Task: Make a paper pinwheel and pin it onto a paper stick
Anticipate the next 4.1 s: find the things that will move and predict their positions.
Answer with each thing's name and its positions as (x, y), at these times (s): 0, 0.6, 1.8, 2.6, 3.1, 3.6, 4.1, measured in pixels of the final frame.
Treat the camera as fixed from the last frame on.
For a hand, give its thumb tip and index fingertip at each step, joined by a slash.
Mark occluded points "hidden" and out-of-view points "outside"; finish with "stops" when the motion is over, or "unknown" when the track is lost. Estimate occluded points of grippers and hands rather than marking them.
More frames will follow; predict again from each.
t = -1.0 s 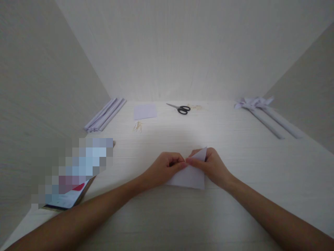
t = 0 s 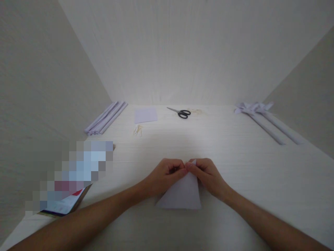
pale lavender paper square: (184, 191) (207, 167) (208, 165) (200, 166) (200, 169) (195, 160) (184, 192)
left hand: (190, 169)/(181, 178) (185, 166)/(176, 175) (184, 166)/(174, 177) (181, 160)/(173, 173) (181, 160)/(172, 174) (178, 156)/(172, 169) (188, 169)/(178, 179)
right hand: (185, 164)/(195, 177) (211, 141)/(214, 151) (217, 139)/(217, 147) (205, 146)/(206, 157) (201, 149)/(207, 157) (220, 135)/(215, 143) (185, 164)/(198, 177)

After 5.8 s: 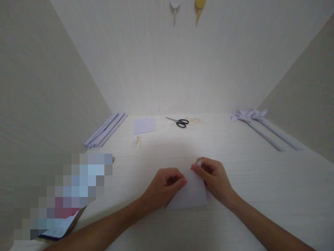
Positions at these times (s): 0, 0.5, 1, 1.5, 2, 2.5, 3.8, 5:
pale lavender paper square: (190, 192) (203, 175) (179, 175) (184, 199) (168, 168) (177, 160) (191, 175) (189, 174)
left hand: (186, 179)/(181, 188) (183, 177)/(179, 187) (164, 156)/(164, 162) (175, 164)/(170, 173) (150, 152)/(148, 160) (160, 153)/(156, 158) (176, 169)/(185, 167) (184, 177)/(184, 170)
right hand: (191, 165)/(196, 174) (207, 152)/(212, 160) (190, 168)/(193, 171) (181, 181)/(189, 190) (196, 167)/(201, 175) (184, 174)/(185, 177) (198, 170)/(204, 185) (188, 169)/(189, 171)

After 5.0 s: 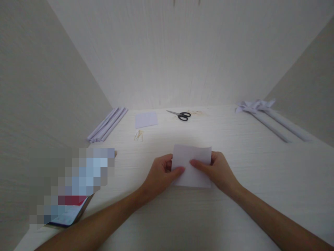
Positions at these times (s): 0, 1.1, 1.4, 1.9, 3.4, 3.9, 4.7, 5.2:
pale lavender paper square: (191, 166) (188, 169) (186, 170) (186, 166) (187, 176) (186, 176) (186, 178) (185, 179)
left hand: (186, 169)/(186, 162) (190, 184)/(188, 168) (190, 184)/(189, 169) (188, 168)/(182, 169) (182, 160)/(180, 155) (179, 156)/(179, 153) (174, 152)/(178, 155) (173, 151)/(178, 155)
right hand: (190, 161)/(191, 163) (187, 167)/(187, 167) (183, 173)/(183, 173) (184, 176)/(177, 175) (185, 166)/(192, 175) (185, 167)/(194, 176) stops

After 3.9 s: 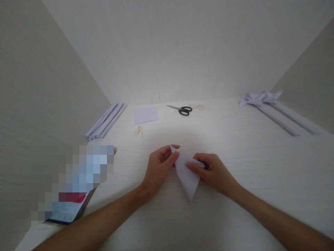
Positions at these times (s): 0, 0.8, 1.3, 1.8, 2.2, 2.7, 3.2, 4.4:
pale lavender paper square: (188, 172) (187, 174) (187, 175) (187, 176) (188, 176) (187, 177) (187, 177) (186, 192)
left hand: (181, 152)/(180, 148) (175, 148)/(179, 151) (174, 147)/(179, 151) (175, 147)/(179, 150) (175, 148)/(179, 150) (174, 148)/(179, 150) (173, 147)/(178, 150) (185, 155)/(186, 167)
right hand: (186, 163)/(196, 172) (186, 163)/(196, 173) (186, 164)/(197, 174) (187, 164)/(195, 174) (186, 165)/(195, 174) (187, 165)/(196, 175) (186, 166)/(195, 176) (185, 171)/(201, 180)

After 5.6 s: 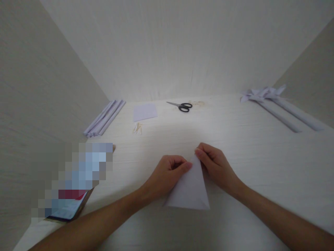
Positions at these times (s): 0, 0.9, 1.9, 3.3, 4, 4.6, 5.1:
pale lavender paper square: (190, 187) (199, 160) (185, 147) (184, 146) (185, 146) (185, 145) (181, 141)
left hand: (193, 163)/(188, 175) (183, 158)/(180, 168) (165, 139)/(164, 139) (168, 142)/(164, 139) (166, 140)/(165, 139) (165, 139)/(162, 137) (162, 134)/(161, 132)
right hand: (195, 149)/(203, 162) (211, 135)/(214, 146) (205, 138)/(205, 145) (211, 138)/(207, 137) stops

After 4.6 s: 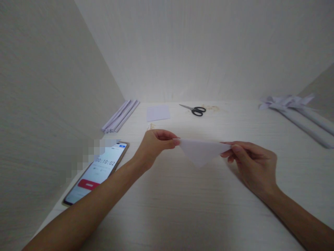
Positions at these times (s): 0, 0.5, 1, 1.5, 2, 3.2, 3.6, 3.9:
pale lavender paper square: (201, 150) (197, 145) (196, 142) (196, 144) (202, 151) (200, 154) (202, 156) (205, 159)
left hand: (182, 142)/(179, 140) (179, 136)/(177, 134) (178, 133)/(176, 130) (178, 134)/(176, 130) (179, 135)/(177, 137) (178, 137)/(175, 141) (181, 137)/(176, 142) (183, 139)/(178, 143)
right hand: (230, 146)/(226, 144) (228, 146)/(224, 144) (229, 147)/(223, 146) (228, 148)/(224, 146) (231, 146)/(229, 148) (229, 144)/(234, 155) stops

